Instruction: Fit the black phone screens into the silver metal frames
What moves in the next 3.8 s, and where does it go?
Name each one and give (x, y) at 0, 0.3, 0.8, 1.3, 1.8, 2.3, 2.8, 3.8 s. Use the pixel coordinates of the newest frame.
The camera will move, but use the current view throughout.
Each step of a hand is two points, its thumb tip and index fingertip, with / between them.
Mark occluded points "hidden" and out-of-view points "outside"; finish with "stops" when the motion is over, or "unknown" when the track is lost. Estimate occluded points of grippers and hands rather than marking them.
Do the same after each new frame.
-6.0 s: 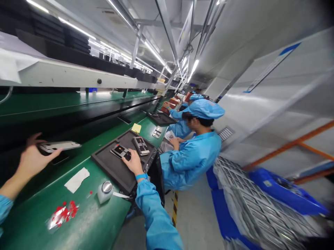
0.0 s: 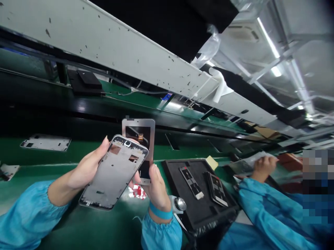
silver metal phone frame: (115, 172) (109, 164) (104, 136) (109, 145) (108, 152) (109, 148) (115, 174) (93, 146)
black phone screen: (139, 144) (159, 150) (130, 158) (122, 159) (112, 152) (114, 146) (115, 174) (93, 146)
left hand: (111, 136)/(142, 161) (94, 123)/(123, 125) (71, 107)/(88, 98) (93, 130)/(99, 111) (117, 139)/(117, 123) (118, 138)/(121, 122) (133, 144)/(145, 155) (89, 111)/(100, 111)
right hand: (152, 163)/(130, 177) (161, 171)/(138, 158) (121, 187)/(123, 158) (114, 190)/(118, 156) (109, 175)/(119, 141) (104, 169)/(115, 143) (148, 151)/(129, 164) (116, 164)/(109, 179)

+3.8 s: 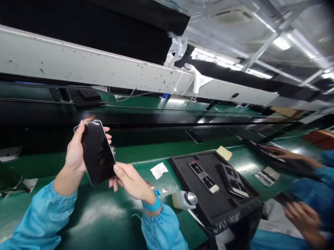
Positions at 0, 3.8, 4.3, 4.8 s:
silver metal phone frame: (97, 153) (181, 142) stops
black phone screen: (97, 153) (181, 142) stops
black phone screen: (203, 176) (213, 180) (204, 174) (205, 172)
right hand: (115, 164)/(113, 180) (204, 179)/(214, 176) stops

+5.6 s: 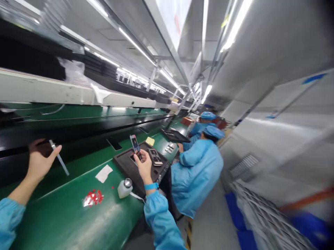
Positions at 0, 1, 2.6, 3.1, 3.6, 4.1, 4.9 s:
silver metal phone frame: (59, 158) outside outside outside outside outside outside
black phone screen: (136, 148) (67, 155) (75, 166) (67, 170) (57, 175) (46, 180) (38, 184)
left hand: (63, 148)/(52, 143) (51, 176)/(67, 155) outside/(43, 160) outside/(42, 151) outside/(17, 143) outside outside
right hand: (134, 155)/(138, 151) (78, 156)/(77, 144) (88, 177)/(79, 175) unknown

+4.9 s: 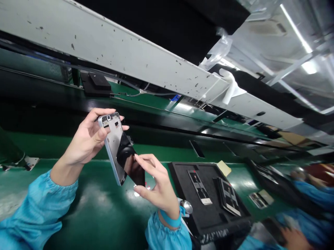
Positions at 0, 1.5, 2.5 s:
silver metal phone frame: (114, 147) (122, 148) (141, 189)
black phone screen: (131, 160) (125, 147) (141, 189)
left hand: (110, 128)/(114, 114) (127, 129)/(132, 119) (153, 162)/(162, 164)
right hand: (130, 189)/(133, 155) (111, 165)/(122, 144) (154, 163)/(150, 178)

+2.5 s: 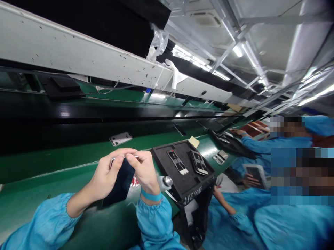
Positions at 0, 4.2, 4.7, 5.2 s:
silver metal phone frame: (118, 181) (101, 138) stops
black phone screen: (118, 181) (101, 138) stops
right hand: (125, 154)/(128, 169) (174, 159)/(178, 158) (172, 157)/(175, 157) (172, 157)/(174, 157)

